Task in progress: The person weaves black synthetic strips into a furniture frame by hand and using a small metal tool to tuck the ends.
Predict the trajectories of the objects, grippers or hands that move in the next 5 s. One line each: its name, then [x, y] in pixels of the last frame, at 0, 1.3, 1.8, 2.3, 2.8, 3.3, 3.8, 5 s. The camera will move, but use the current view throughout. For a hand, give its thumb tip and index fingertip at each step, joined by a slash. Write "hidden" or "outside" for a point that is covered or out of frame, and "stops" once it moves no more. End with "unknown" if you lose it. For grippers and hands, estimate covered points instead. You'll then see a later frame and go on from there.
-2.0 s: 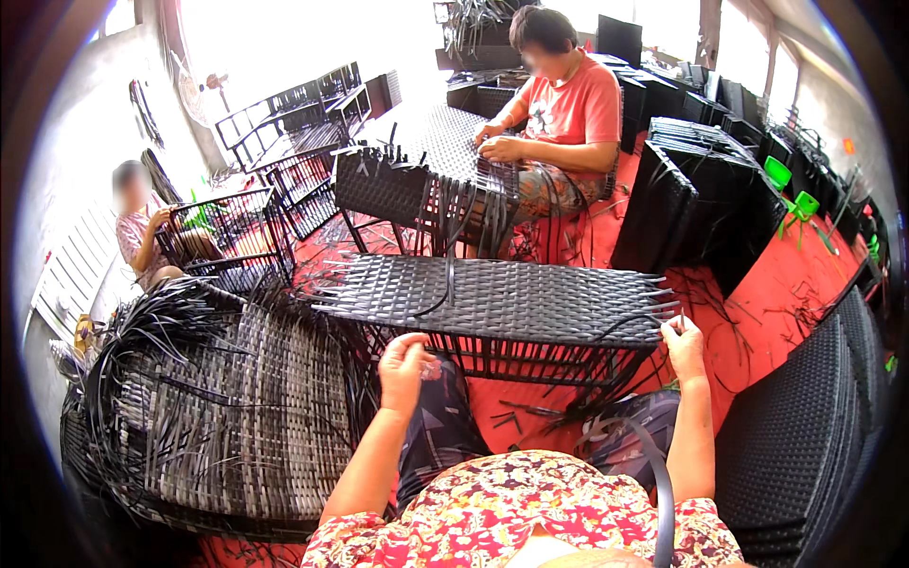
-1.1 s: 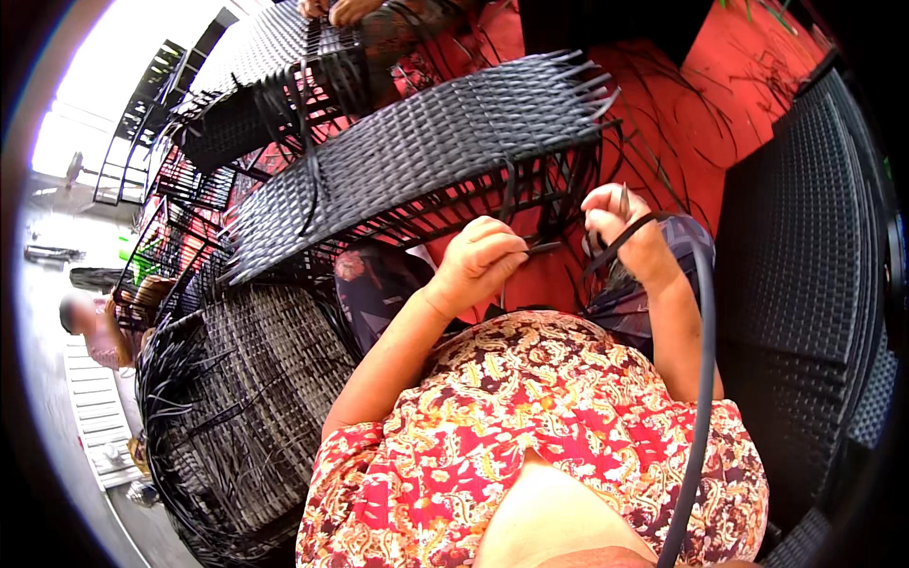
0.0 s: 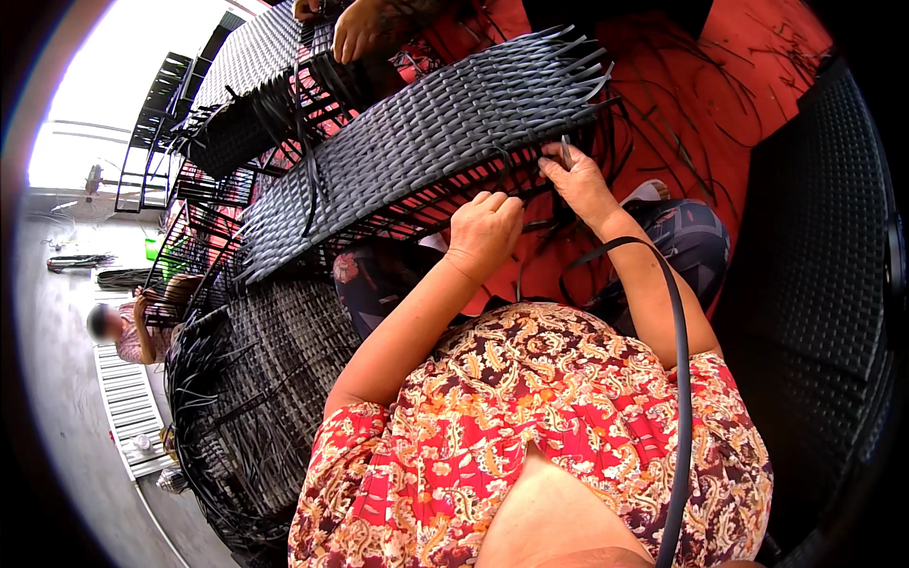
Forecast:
small metal tucking tool: [567, 153] [539, 175] [564, 163] [595, 153] [573, 166] [557, 177] stops
black synthetic strip: [531, 199] [529, 173] [520, 151] [531, 157] [533, 156] [530, 164] [527, 158] [529, 156]
left hand: [518, 214]/[517, 209] [519, 182]/[522, 169] [484, 152]/[496, 133] [495, 156]/[498, 147] [485, 168]/[505, 155] [484, 168]/[507, 156] [499, 164]/[488, 163] [508, 147]/[499, 149]
right hand: [541, 160]/[537, 153] [535, 169]/[534, 165] [551, 173]/[555, 171] [570, 166]/[582, 177] [562, 180]/[566, 182] [557, 180]/[554, 175] [553, 177]/[552, 175] [560, 178]/[550, 164]

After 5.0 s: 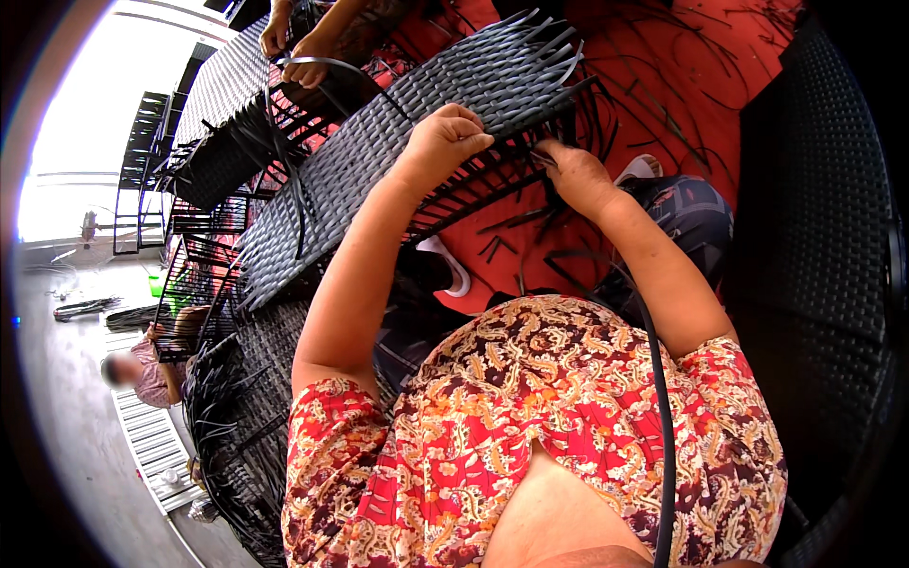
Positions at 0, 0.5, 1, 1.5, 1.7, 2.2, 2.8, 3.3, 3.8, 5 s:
small metal tucking tool: [544, 158] [539, 166] [520, 162] [520, 165] [523, 159] [527, 162] [554, 140] [544, 103] [576, 143] [597, 45]
black synthetic strip: [514, 145] [517, 150] [508, 151] [504, 157] [506, 150] [497, 152] [505, 148] [505, 133] [520, 140] [549, 91]
left hand: [490, 138]/[482, 142] [484, 166]/[483, 160] [499, 159]/[493, 156] [496, 158]/[488, 155] [490, 151]/[493, 137] [482, 152]/[479, 147] [471, 144]/[468, 138] [479, 145]/[469, 140] [489, 151]/[487, 140] [525, 116]/[528, 89]
right hand: [548, 163]/[537, 150] [546, 167]/[529, 150] [520, 168]/[512, 158] [512, 167]/[513, 165] [510, 163]/[511, 167] [508, 170]/[512, 175] [537, 158]/[538, 166] [538, 121]/[547, 122] [558, 144]/[561, 144] [580, 87]/[589, 90]

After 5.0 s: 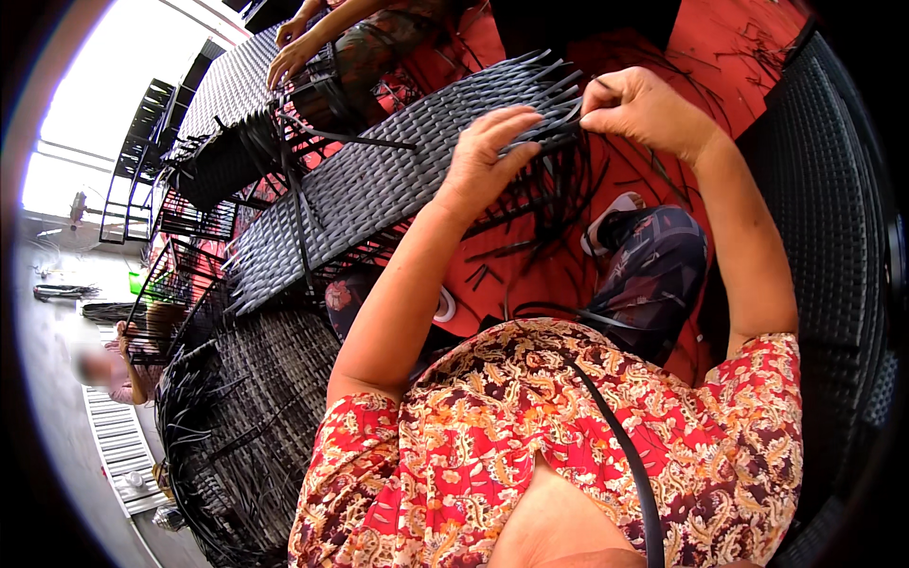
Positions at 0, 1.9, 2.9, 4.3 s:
small metal tucking tool: [608, 88] [584, 158] [596, 119] [636, 105]
black synthetic strip: [560, 126] [535, 164] [549, 145] [576, 123]
left hand: [534, 147]/[539, 123] [498, 165]/[501, 151] [517, 170]/[510, 165] [556, 136]/[563, 123]
right hand: [589, 125]/[596, 128] [573, 176]/[579, 174] [582, 125]/[588, 124] [594, 113]/[601, 123]

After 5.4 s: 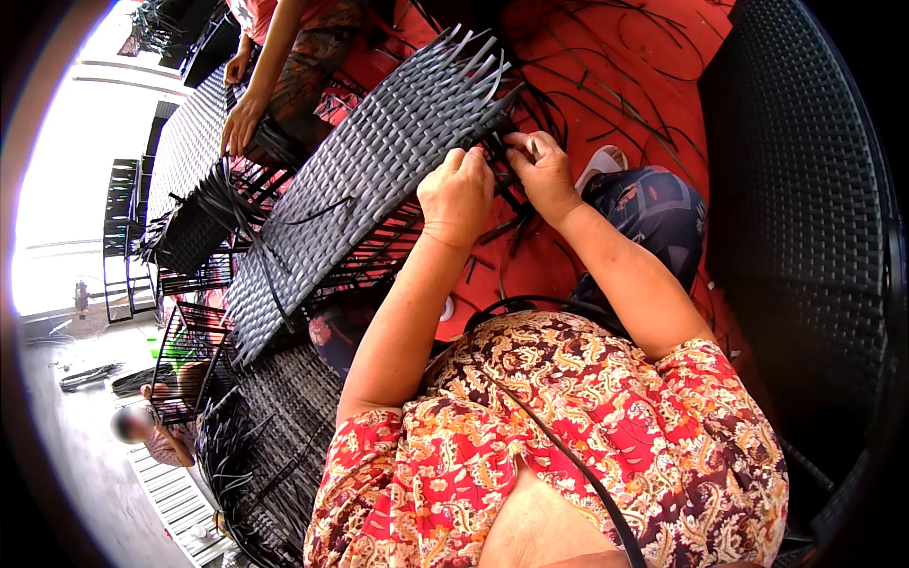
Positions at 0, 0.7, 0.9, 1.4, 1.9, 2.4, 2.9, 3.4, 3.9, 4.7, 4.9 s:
small metal tucking tool: [533, 149] [507, 148] [514, 148] [532, 145] [525, 147] [524, 145] [545, 113] [553, 59] [553, 100] [568, 136] [564, 142]
black synthetic strip: [497, 142] [493, 148] [498, 148] [499, 145] [498, 142] [501, 148] [512, 127] [502, 110] [492, 122] [462, 155] [462, 155]
left hand: [484, 163]/[479, 155] [491, 161]/[486, 153] [489, 160]/[487, 153] [494, 155]/[497, 143] [493, 157]/[499, 156] [500, 153]/[499, 147] [484, 168]/[494, 147] [463, 141]/[449, 116] [441, 138]/[431, 113] [353, 189]/[330, 183] [352, 186]/[331, 183]
right hand: [509, 152]/[509, 140] [505, 151]/[513, 137] [512, 150]/[509, 142] [512, 151]/[510, 142] [513, 148]/[505, 139] [515, 147]/[513, 137] [530, 122]/[533, 123] [530, 77]/[533, 79] [514, 107]/[518, 119] [549, 84]/[554, 93] [550, 83]/[553, 91]

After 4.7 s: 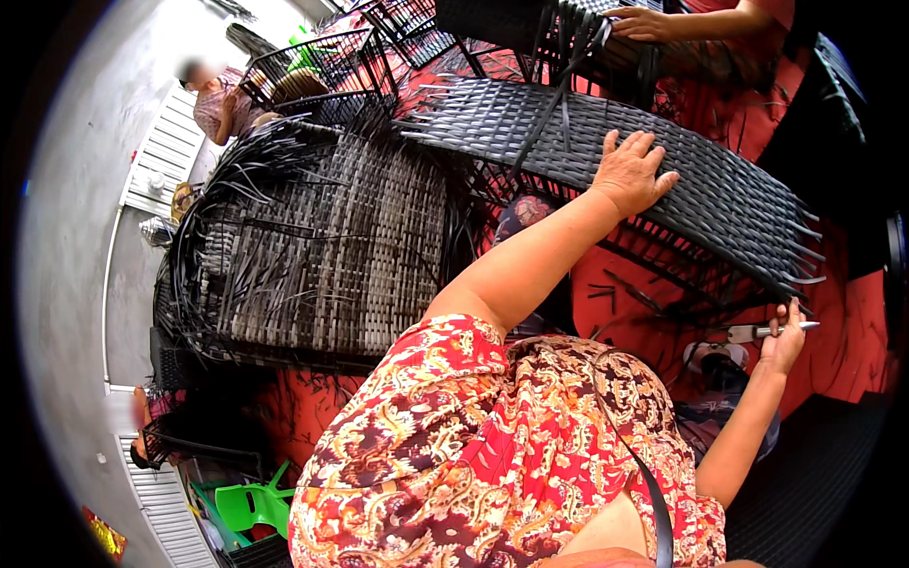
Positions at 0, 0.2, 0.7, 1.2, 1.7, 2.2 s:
small metal tucking tool: [767, 331] [761, 329] [771, 329] [777, 372] [789, 414] [712, 396]
long black synthetic strip: [639, 466] [639, 466] [639, 466] [639, 466] [651, 499] [699, 348]
left hand: [674, 179]/[660, 149] [677, 177]/[661, 150] [684, 181]/[669, 155] [630, 499]/[696, 498] [552, 567]/outside [658, 411]/[669, 421]
right hand: [796, 298]/[791, 305] [797, 298]/[792, 302] [801, 298]/[795, 305] [817, 355]/[816, 343] [835, 399]/[834, 381] [693, 375]/[682, 349]

